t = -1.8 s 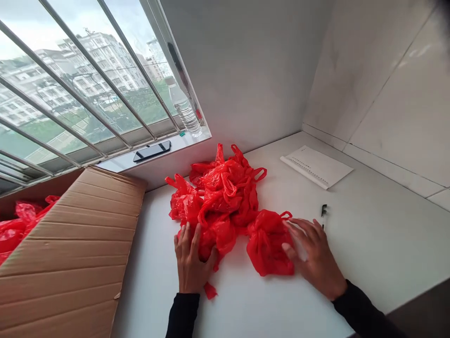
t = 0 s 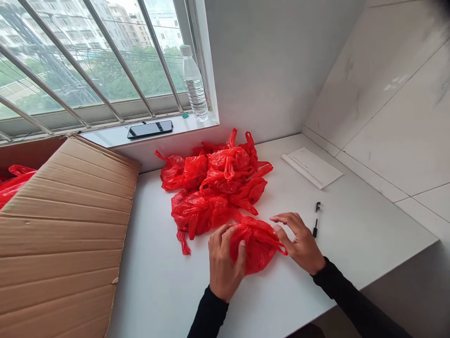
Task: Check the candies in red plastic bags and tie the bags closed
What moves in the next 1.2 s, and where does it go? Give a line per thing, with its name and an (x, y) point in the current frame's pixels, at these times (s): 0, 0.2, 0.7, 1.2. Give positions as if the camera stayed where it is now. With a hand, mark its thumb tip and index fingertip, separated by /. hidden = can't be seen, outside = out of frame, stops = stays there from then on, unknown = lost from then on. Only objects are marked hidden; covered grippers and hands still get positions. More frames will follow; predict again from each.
red plastic bag of candies: (256, 245) (253, 246) (245, 245) (236, 242)
left hand: (241, 241)/(240, 229) (241, 235)/(242, 232) (232, 239)/(229, 223) (209, 239)/(210, 229)
right hand: (277, 229)/(270, 222) (254, 225)/(249, 223) (251, 227)/(248, 219) (264, 216)/(262, 214)

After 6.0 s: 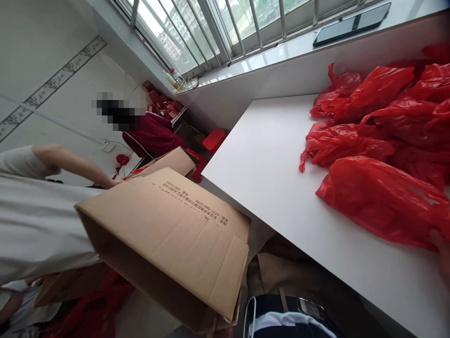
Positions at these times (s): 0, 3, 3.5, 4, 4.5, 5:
red plastic bag of candies: hidden (371, 166) (405, 132) (368, 159) (370, 176) (376, 170)

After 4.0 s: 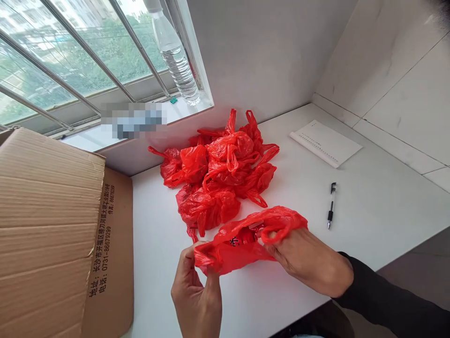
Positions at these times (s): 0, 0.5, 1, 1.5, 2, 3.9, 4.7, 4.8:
red plastic bag of candies: (246, 241) (257, 246) (256, 242) (257, 245) (256, 241) (253, 251) (253, 260) (254, 260)
left hand: (217, 251)/(211, 247) (230, 258)/(224, 248) (224, 267)/(232, 266) (217, 272)/(231, 258) (215, 267)/(213, 246) (214, 264)/(207, 263) unknown
right hand: (267, 238)/(266, 249) (269, 237)/(266, 236) (286, 235)/(271, 228) (270, 231)/(266, 236) (283, 226)/(285, 232) unknown

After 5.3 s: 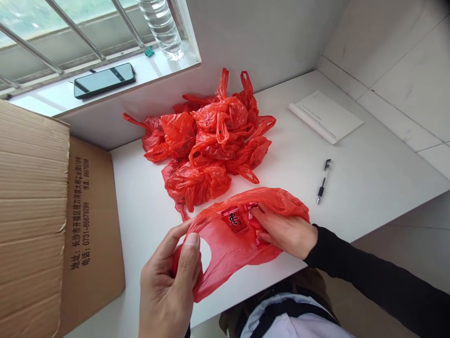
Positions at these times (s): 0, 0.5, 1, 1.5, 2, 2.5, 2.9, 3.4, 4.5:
red plastic bag of candies: (240, 235) (242, 237) (245, 239) (242, 243) (242, 240) (248, 242) (251, 244) (249, 239) (248, 246)
left hand: (198, 235)/(199, 223) (198, 245)/(192, 217) (200, 250)/(202, 215) (189, 252)/(194, 214) (186, 252)/(189, 215) (205, 244)/(194, 211) (200, 238)/(201, 252) (194, 246)/(194, 239) (182, 266)/(202, 245)
right hand: (261, 232)/(251, 215) (260, 217)/(261, 220) (249, 216)/(249, 222) (243, 213)/(242, 216) (249, 214)/(237, 210) unknown

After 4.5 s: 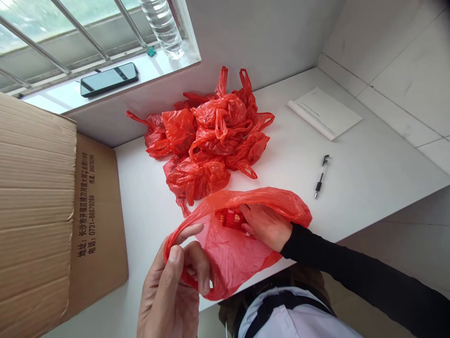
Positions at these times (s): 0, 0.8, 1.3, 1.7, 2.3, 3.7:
red plastic bag of candies: (244, 237) (243, 239) (241, 238) (241, 238) (238, 237) (235, 231)
left hand: (178, 247)/(198, 231) (180, 241)/(196, 218) (181, 241)/(197, 218) (179, 240)/(196, 218) (176, 240)/(193, 219) (170, 236)/(186, 214)
right hand: (247, 222)/(241, 210) (242, 222)/(244, 225) (235, 213)/(234, 215) (230, 215)/(228, 215) (231, 213)/(230, 212) (224, 222)/(225, 226)

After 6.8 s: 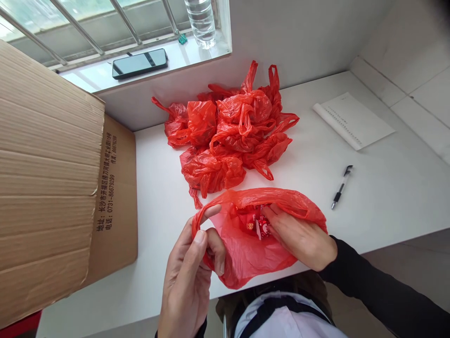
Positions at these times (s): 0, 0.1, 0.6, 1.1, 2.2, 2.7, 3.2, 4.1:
red plastic bag of candies: (257, 234) (256, 232) (254, 232) (252, 233) (253, 244) stops
left hand: (203, 231)/(215, 208) (203, 232)/(215, 209) (202, 232)/(215, 208) (199, 232)/(212, 209) (200, 238)/(211, 212) (204, 242)/(210, 212) (204, 242)/(213, 212) (204, 238)/(213, 210)
right hand: (276, 225)/(259, 212) (266, 224)/(255, 218) (261, 226)/(243, 212) (259, 219)/(254, 210) (255, 224)/(258, 225) unknown

